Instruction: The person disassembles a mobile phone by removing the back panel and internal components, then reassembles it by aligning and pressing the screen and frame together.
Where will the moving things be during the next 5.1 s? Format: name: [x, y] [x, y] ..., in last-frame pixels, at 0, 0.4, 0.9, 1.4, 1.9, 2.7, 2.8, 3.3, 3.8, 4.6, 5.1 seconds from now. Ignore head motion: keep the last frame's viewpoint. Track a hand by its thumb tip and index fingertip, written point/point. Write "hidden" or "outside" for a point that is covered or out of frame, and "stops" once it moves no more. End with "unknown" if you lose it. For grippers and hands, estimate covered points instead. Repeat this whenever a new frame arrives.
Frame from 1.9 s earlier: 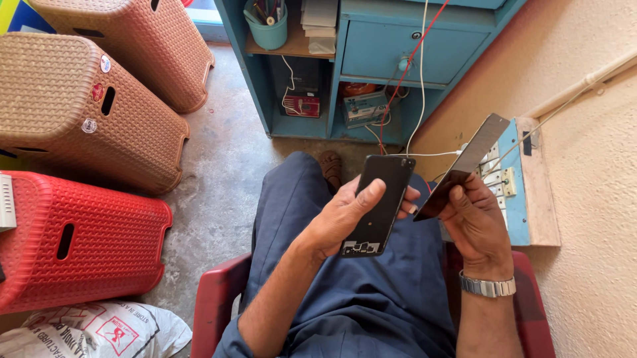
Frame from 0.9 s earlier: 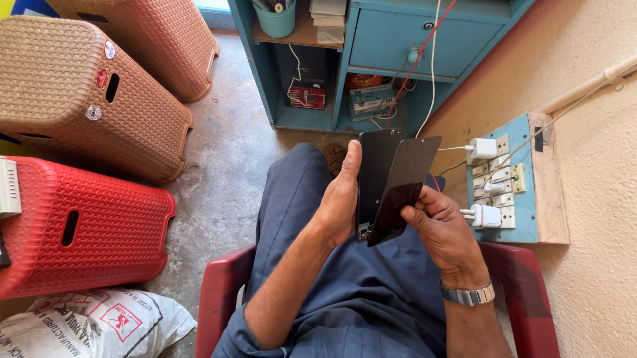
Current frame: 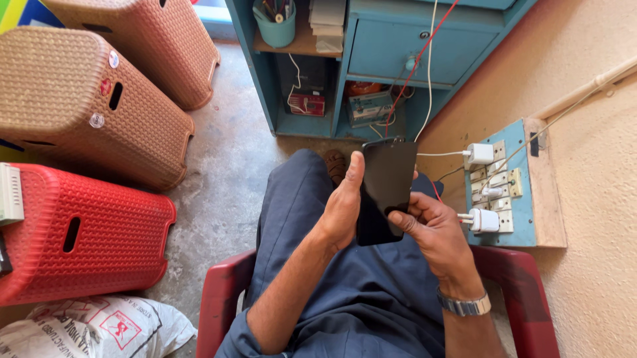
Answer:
phone frame with exposed circuit board: [379, 189] [380, 192] [372, 191] [375, 201] [379, 208] [381, 202] [382, 202] [378, 182] [351, 179] [357, 187] [363, 193]
black phone screen panel: [386, 193] [381, 192] [372, 191] [375, 201] [379, 209] [381, 203] [382, 203] [374, 182] hidden hidden hidden
left hand: [352, 154]/[401, 160] [357, 159]/[405, 164] [363, 158]/[401, 167] [374, 176]/[404, 180] [378, 190]/[406, 188] [366, 162]/[368, 154] [364, 161]/[368, 153] [409, 197]/[355, 144] [352, 185]/[370, 133] [363, 206]/[381, 137] [371, 214]/[386, 146]
right hand: [394, 216]/[390, 202] [384, 216]/[408, 197] [380, 248]/[399, 202] [390, 246]/[390, 221] [394, 247]/[390, 233] [401, 241]/[401, 225] [401, 241]/[400, 224] [390, 227]/[399, 218] [417, 216]/[408, 208] [386, 227]/[383, 222] [387, 227]/[386, 226]

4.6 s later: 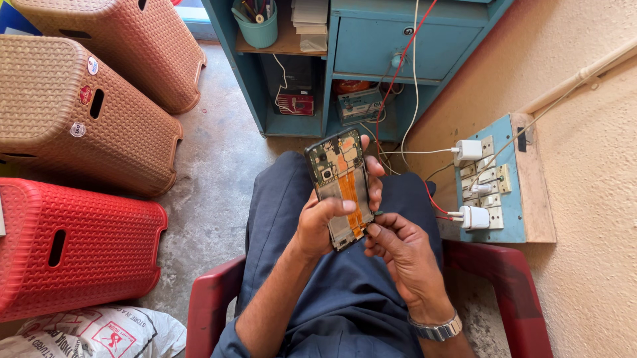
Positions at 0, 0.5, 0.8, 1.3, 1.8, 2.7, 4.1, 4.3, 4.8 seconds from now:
phone frame with exposed circuit board: [340, 189] [347, 196] [334, 189] [336, 191] [341, 192] [341, 171] [340, 146] stops
left hand: [346, 209]/[364, 137] [356, 217]/[370, 146] [336, 206]/[356, 139] [342, 209]/[356, 139] [348, 211]/[359, 141] [316, 138]/[361, 134] [317, 122]/[359, 121] stops
right hand: [374, 227]/[371, 222] [375, 227]/[375, 226] [373, 230]/[369, 225] [373, 227]/[370, 226] [374, 224]/[374, 225] [424, 161]/[424, 160] outside outside outside

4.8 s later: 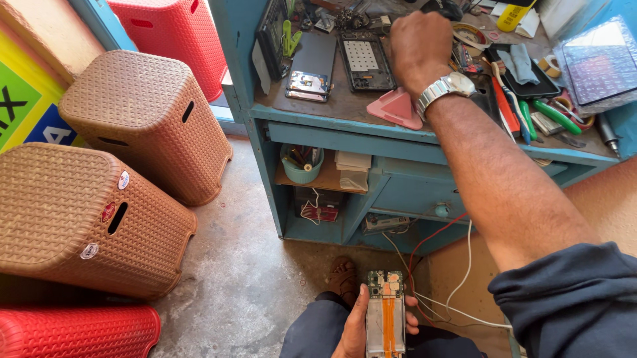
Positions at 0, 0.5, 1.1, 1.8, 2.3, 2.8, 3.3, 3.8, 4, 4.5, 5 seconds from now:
phone frame with exposed circuit board: [385, 314] [389, 318] outside outside outside outside outside outside outside outside outside
white phone battery with yellow edges: hidden [476, 5] outside outside outside outside outside outside outside outside outside
left hand: [361, 281]/[407, 287] [363, 279]/[416, 291] [386, 327]/[429, 328] outside outside outside outside outside outside outside outside
right hand: [395, 37]/[401, 35] [492, 39]/[501, 16] outside outside outside outside outside outside outside outside outside

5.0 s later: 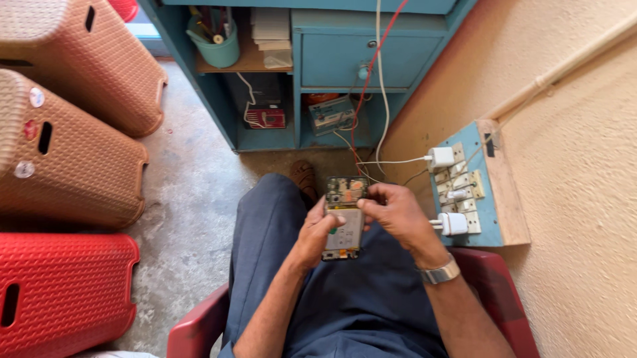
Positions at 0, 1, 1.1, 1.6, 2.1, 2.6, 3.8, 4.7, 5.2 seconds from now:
phone frame with exposed circuit board: [344, 218] [319, 205] [315, 204] [311, 196] [335, 200] [344, 205] stops
black phone screen panel: hidden hidden hidden hidden [333, 197] [343, 204] stops
white phone battery with yellow edges: [343, 229] [323, 214] [319, 213] [318, 207] hidden hidden hidden hidden hidden
left hand: [342, 220]/[353, 194] [316, 207]/[330, 182] [313, 206]/[325, 180] [295, 187]/[324, 177] [346, 205]/[320, 167] [360, 216]/[327, 167] stops
right hand: [359, 201]/[357, 201] [347, 220]/[345, 206] [345, 216]/[343, 204] [318, 230]/[328, 211] [345, 215]/[342, 206] [364, 203]/[357, 202] stops

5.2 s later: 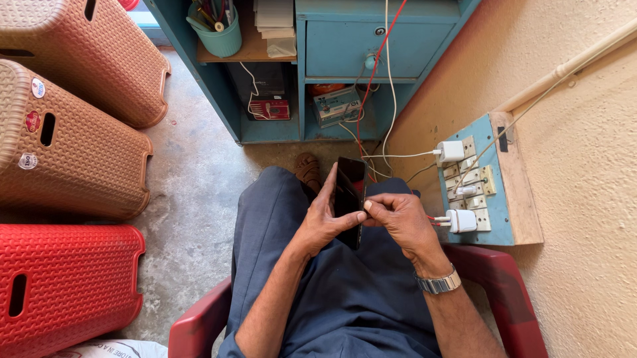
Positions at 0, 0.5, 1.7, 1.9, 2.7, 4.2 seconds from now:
phone frame with exposed circuit board: [349, 203] [350, 204] [346, 214] [346, 216] [347, 218] [349, 202]
black phone screen panel: [348, 203] [349, 204] [340, 214] [341, 216] [342, 218] [344, 202]
left hand: [366, 218]/[337, 163] [366, 219]/[338, 164] [335, 174]/[344, 162] [332, 178]/[341, 168] [329, 185]/[340, 177] [334, 190]/[333, 138]

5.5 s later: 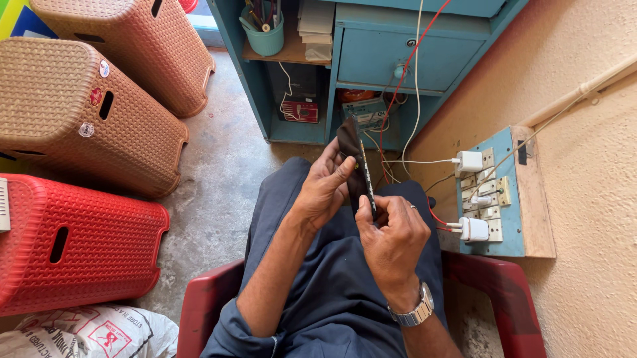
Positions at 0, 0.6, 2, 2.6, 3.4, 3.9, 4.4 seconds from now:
phone frame with exposed circuit board: [361, 169] [359, 162] [384, 176] [384, 177] [375, 174] [379, 179] [379, 184]
black phone screen panel: [356, 169] [358, 162] [386, 169] [385, 169] [376, 169] [380, 170] [381, 175]
left hand: [352, 160]/[354, 132] [358, 155]/[342, 120] [342, 173]/[353, 160] [355, 178]/[354, 161] [352, 179]/[347, 160] [347, 182]/[349, 165] [347, 187]/[355, 170]
right hand: [360, 200]/[375, 207] [377, 187]/[378, 180] [436, 169]/[416, 143] [410, 194]/[415, 166] [403, 184]/[413, 166] [409, 184]/[417, 170] [409, 189]/[411, 174]

